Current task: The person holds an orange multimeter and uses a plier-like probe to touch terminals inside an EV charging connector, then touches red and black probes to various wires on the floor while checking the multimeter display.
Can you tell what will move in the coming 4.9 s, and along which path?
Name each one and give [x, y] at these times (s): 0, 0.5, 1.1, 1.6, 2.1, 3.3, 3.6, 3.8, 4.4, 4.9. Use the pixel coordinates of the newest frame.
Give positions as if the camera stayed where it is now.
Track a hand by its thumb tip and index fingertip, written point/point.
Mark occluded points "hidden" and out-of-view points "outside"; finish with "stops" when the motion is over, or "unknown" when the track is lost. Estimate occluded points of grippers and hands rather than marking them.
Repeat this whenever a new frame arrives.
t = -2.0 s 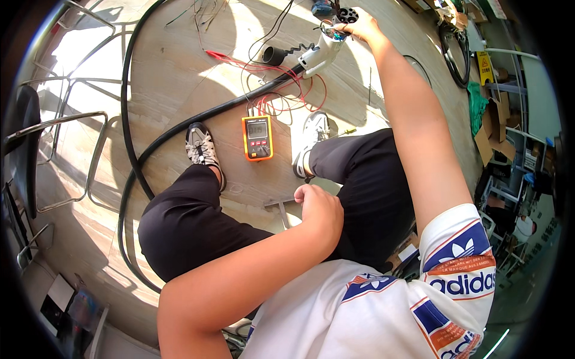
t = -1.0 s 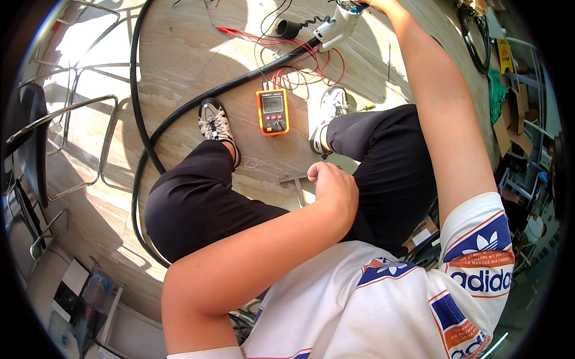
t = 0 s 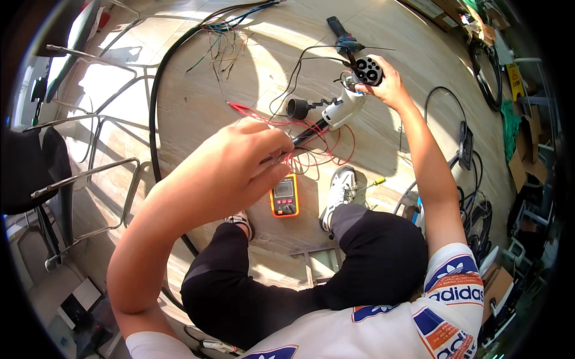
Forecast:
white and black EV charging connector: [353, 92] [360, 88] [356, 88] [356, 90] [348, 81] [355, 90] stops
black plier-like clip probe: [346, 63] [347, 80] [319, 69] [169, 133] [193, 40] [288, 58] stops
red plier-like clip probe: [240, 109] [240, 109] [240, 109] [240, 109] [240, 109] [239, 110] [242, 111] [239, 110] [257, 108] [257, 108]
left hand: [282, 176]/[287, 154] [337, 77]/[352, 57] [307, 67]/[315, 55] [170, 134]/[174, 139] [188, 50]/[201, 46] [241, 106]/[232, 114] [234, 104]/[239, 107] [241, 107]/[246, 116] [234, 104]/[227, 109] [231, 92]/[231, 91]
right hand: [357, 86]/[367, 58] [354, 96]/[368, 64] [358, 97]/[371, 68] [365, 101]/[378, 73] [356, 83]/[366, 59] [367, 103]/[376, 71] stops

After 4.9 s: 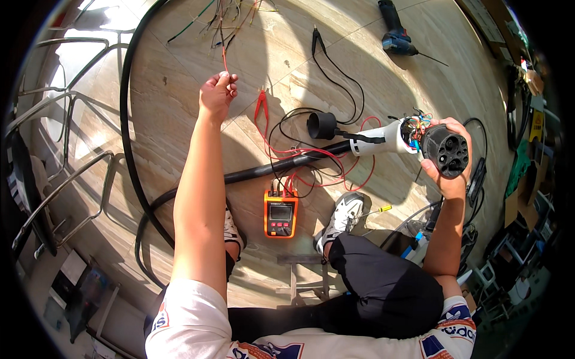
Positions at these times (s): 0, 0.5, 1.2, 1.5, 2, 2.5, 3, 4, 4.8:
thin red wire with black sleeve: [224, 54] [235, 45] [226, 52] [215, 56] [212, 61] [212, 61] [212, 61] [164, 52] [155, 57]
pink wire with yellow tip: [229, 41] [229, 41] [229, 41] [229, 41] [229, 41] [229, 41] [229, 41] [229, 41] [250, 57]
left hand: [227, 74]/[228, 72] [243, 73]/[245, 66] [237, 79]/[234, 72] [222, 88]/[213, 85] [408, 182]/[408, 163] outside outside [181, 83]/[171, 76] [243, 73]/[243, 69]
right hand: [420, 164]/[447, 124] [420, 165]/[447, 124] [418, 167]/[446, 130] [417, 174]/[445, 139] [416, 173]/[445, 137] [420, 173]/[448, 136] [420, 171]/[448, 134] stops

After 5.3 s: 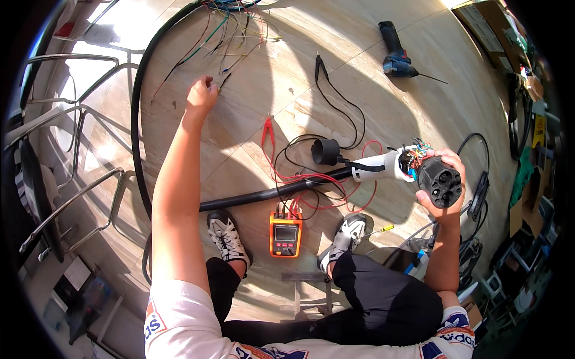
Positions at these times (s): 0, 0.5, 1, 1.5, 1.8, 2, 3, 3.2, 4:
white and black EV charging connector: [407, 164] [408, 159] [407, 157] [407, 156] [400, 142] [387, 118] [370, 100] stops
left hand: [217, 87]/[212, 81] [216, 63]/[217, 56] [215, 71]/[214, 64] [219, 71]/[216, 68] [214, 79]/[212, 75] [222, 102]/[212, 89] [222, 60]/[217, 57] [225, 60]/[220, 59] [220, 65]/[220, 68]
right hand: [417, 195]/[442, 157] [415, 188]/[441, 148] [417, 183]/[441, 144] [416, 182]/[440, 142] [413, 152]/[432, 116] [388, 100]/[401, 72] [320, 87]/[322, 71] [323, 83]/[329, 67] [318, 81]/[329, 69]

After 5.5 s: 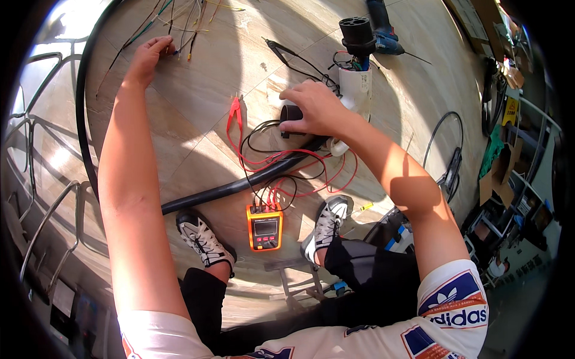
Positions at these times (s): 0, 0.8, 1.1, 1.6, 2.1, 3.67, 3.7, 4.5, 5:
white and black EV charging connector: [356, 81] [394, 119] [413, 169] [409, 160] [384, 111] stops
black plier-like clip probe: [278, 50] [278, 50] [278, 50] [278, 50] [292, 47] [252, 51] [256, 52] [249, 79] [235, 87]
thin wire with blue tip: [172, 50] [178, 51] [178, 51] [178, 51] [178, 51] [186, 44] [185, 44] [210, 51] [222, 58]
left hand: [169, 37]/[171, 42] [264, 145]/[260, 134] [290, 139]/[290, 124] [261, 109]/[261, 108] [241, 122]/[241, 122] [190, 44]/[189, 46] [191, 45]/[188, 48] [220, 64]/[216, 66] [221, 54]/[223, 54]
right hand: [287, 117]/[287, 91] [349, 150]/[346, 147] [356, 182]/[358, 180] [355, 168]/[352, 158] [349, 142]/[341, 136] [237, 64]/[249, 61] [240, 64]/[251, 61] [239, 95]/[250, 87] [230, 102]/[240, 94]

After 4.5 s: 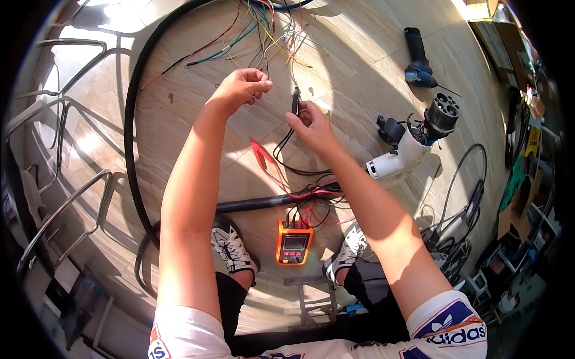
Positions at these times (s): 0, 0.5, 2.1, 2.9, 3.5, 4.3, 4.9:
black plier-like clip probe: [296, 102] [283, 108] [264, 105] [207, 87] [212, 92] [221, 102] [221, 102]
thin wire with blue tip: [264, 72] [274, 79] [259, 76] [223, 83] hidden hidden [232, 82]
pink wire with yellow tip: [248, 66] [248, 66] [248, 66] [248, 66] [248, 66] [273, 80] [284, 127]
left hand: [271, 85]/[267, 86] [273, 75]/[274, 75] [258, 81]/[254, 79] [218, 83]/[213, 75] [256, 59]/[250, 41] [256, 78]/[263, 70] [281, 119]/[288, 120]
right hand: [287, 117]/[295, 109] [277, 122]/[286, 115] [253, 125]/[268, 114] [295, 90]/[298, 81] [291, 98]/[290, 90] [277, 102]/[275, 88] [291, 81]/[286, 89]

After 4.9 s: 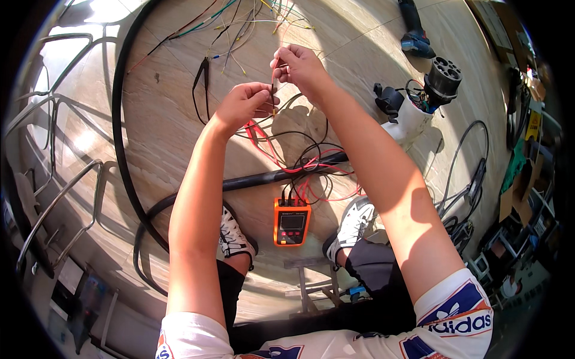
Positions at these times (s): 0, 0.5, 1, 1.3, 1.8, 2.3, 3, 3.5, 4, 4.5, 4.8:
pink wire with yellow tip: [273, 97] [227, 85] [231, 91] [235, 89] [235, 91] [234, 91] [235, 91] [235, 91] [239, 90] [253, 90] [249, 88]
left hand: [270, 89]/[277, 91] [227, 85]/[232, 86] [231, 94]/[233, 94] [235, 93]/[237, 93] [236, 95]/[239, 95] [235, 95]/[238, 94] [236, 95]/[238, 94] [235, 96]/[238, 94] [245, 106]/[241, 98] [247, 107]/[246, 101] [248, 103]/[247, 100]
right hand: [278, 50]/[273, 58] [265, 104]/[267, 99] [255, 132]/[263, 122] stops

